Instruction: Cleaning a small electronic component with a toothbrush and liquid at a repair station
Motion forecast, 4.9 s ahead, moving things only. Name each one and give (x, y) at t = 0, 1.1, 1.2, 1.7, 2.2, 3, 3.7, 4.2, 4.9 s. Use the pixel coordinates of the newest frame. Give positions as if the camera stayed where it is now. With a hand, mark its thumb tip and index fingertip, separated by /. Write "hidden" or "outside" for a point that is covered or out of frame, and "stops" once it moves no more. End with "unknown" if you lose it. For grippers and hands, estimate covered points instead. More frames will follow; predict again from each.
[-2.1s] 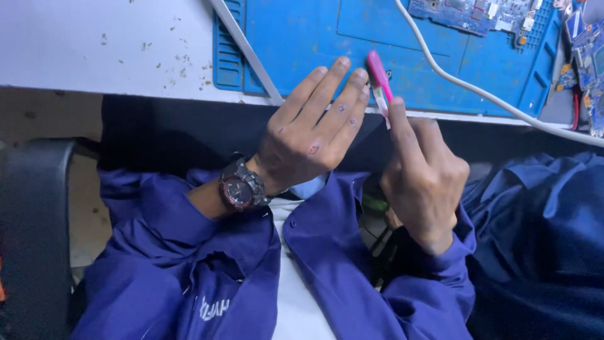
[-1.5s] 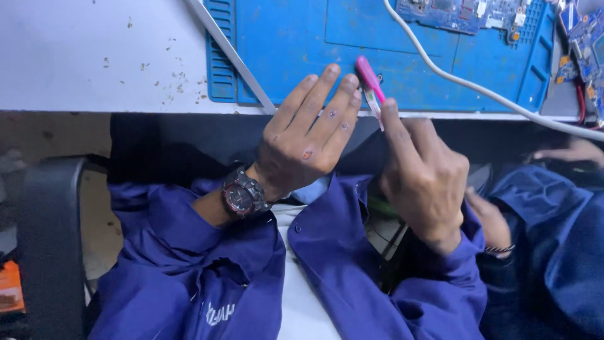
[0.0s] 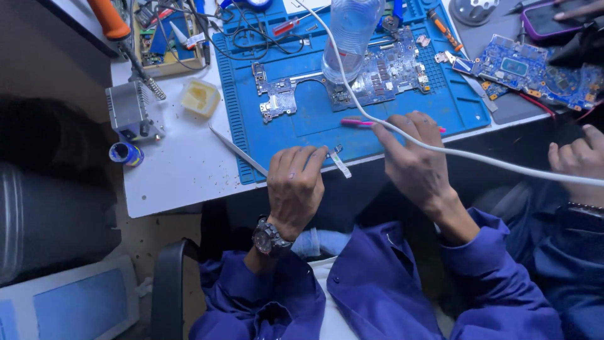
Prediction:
small circuit board with ribbon cable: (335, 159) (355, 178) (354, 180) (352, 177) (352, 189) (355, 189) (351, 186) (354, 187) (363, 177)
left hand: (321, 158)/(326, 148) (342, 178)/(345, 169) (344, 180)/(346, 169) (334, 180)/(327, 175) (342, 187)/(338, 173) (341, 188)/(335, 182) (327, 184)/(323, 180) (331, 193)/(328, 185) (330, 196)/(329, 188)
right hand: (388, 133)/(372, 125) (365, 172)/(357, 158) (363, 173)/(356, 157) (347, 213)/(344, 178) (342, 195)/(350, 195) (349, 201)/(348, 191) (351, 195)/(351, 190) (354, 197)/(354, 190) (358, 188)/(360, 183)

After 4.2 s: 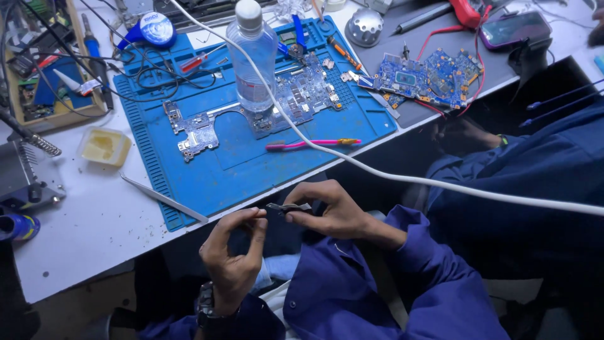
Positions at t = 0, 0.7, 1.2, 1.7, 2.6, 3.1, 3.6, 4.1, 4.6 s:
small circuit board with ribbon cable: (285, 208) (292, 196) (290, 197) (292, 195) (293, 193) (292, 193) (294, 192) stops
left hand: (262, 219)/(258, 211) (261, 222)/(258, 215) (262, 224)/(259, 215) (262, 223)/(260, 214) (260, 223)/(257, 216) (263, 224)/(260, 215) (263, 224)/(260, 215) (263, 224)/(261, 216) (266, 236)/(264, 224)
right hand: (286, 218)/(286, 211) (289, 209)/(291, 203) (289, 210)/(291, 202) (290, 208)/(293, 201) stops

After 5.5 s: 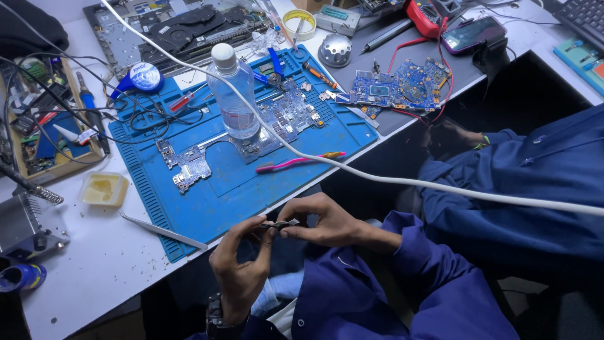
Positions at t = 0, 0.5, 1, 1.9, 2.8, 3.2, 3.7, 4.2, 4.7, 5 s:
small circuit board with ribbon cable: (278, 224) (280, 222) (281, 222) (278, 221) (290, 185) (256, 202) (240, 192) stops
curved metal tweezers: (164, 232) (164, 232) (164, 232) (164, 232) (164, 232) (164, 232) (165, 230) (230, 230) (272, 236) (244, 243)
left hand: (273, 230)/(263, 217) (270, 229)/(263, 219) (271, 229)/(263, 222) (264, 230)/(260, 221) (201, 257)/(194, 252) (162, 253)/(157, 239) (157, 244)/(178, 228) (236, 236)/(239, 229) (257, 239)/(260, 229) (234, 242)/(239, 235)
right hand: (280, 235)/(278, 229) (281, 235)/(279, 227) (281, 236)/(278, 228) (283, 235)/(278, 222) (297, 192)/(292, 180) (260, 194)/(251, 191) (261, 190)/(249, 182) (271, 259)/(258, 221) (294, 244)/(286, 233) (284, 264)/(280, 240)

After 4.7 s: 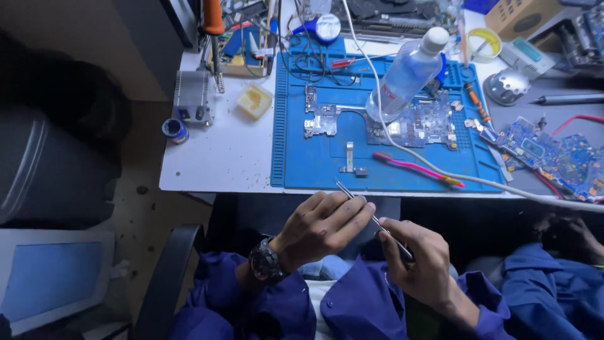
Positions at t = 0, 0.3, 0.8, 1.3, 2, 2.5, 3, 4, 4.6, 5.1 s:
curved metal tweezers: (374, 219) (354, 210) (264, 175) (270, 180) (291, 202) (292, 198) (291, 195) (292, 194) (289, 172) (283, 166)
left hand: (365, 213)/(372, 207) (348, 204)/(353, 201) (274, 169)/(280, 161) (277, 168)/(285, 163) (309, 189)/(307, 189) (309, 189)/(310, 187) (306, 184)/(309, 182) (300, 183)/(309, 182) (282, 169)/(299, 163) (274, 173)/(295, 158)
right hand: (384, 238)/(384, 224) (372, 249)/(384, 227) (381, 238)/(385, 228) (385, 229)/(385, 221) (394, 221)/(392, 213) (394, 221)/(392, 212) (394, 220)/(392, 211) (391, 220)/(393, 215) (443, 147)/(458, 122) (404, 75)/(435, 42)

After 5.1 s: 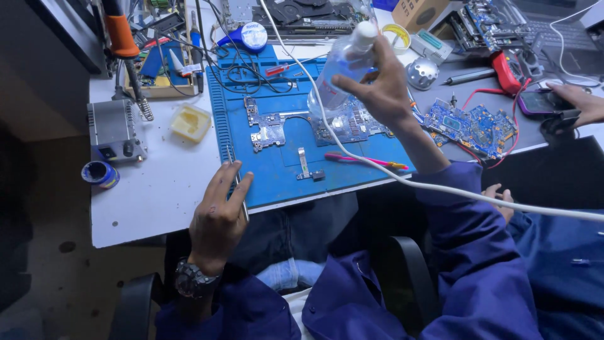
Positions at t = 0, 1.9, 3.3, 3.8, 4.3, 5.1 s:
pink toothbrush: (367, 160) (367, 160) (375, 150) (339, 142) (305, 175) hidden
curved metal tweezers: (238, 183) (250, 182) (269, 175) (269, 157) (247, 162) (245, 145)
left hand: (230, 193)/(249, 172) (260, 200)/(257, 172) (291, 197)/(292, 186) (292, 192)/(304, 180) (266, 196)/(275, 180) (258, 179)/(268, 168)

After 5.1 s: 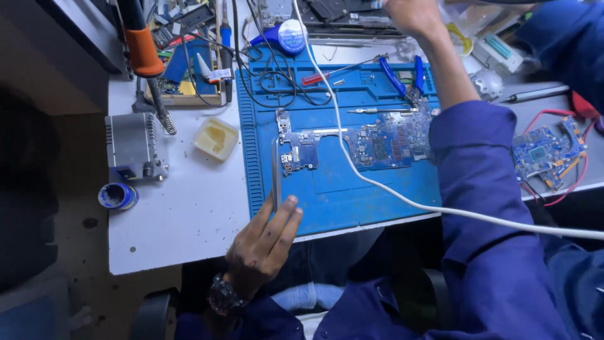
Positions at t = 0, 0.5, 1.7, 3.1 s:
curved metal tweezers: (276, 181) (278, 180) (380, 246) (421, 248)
left hand: (289, 224)/(301, 210) (283, 223)/(303, 211) (371, 316)/(402, 295) (325, 332)/(321, 285)

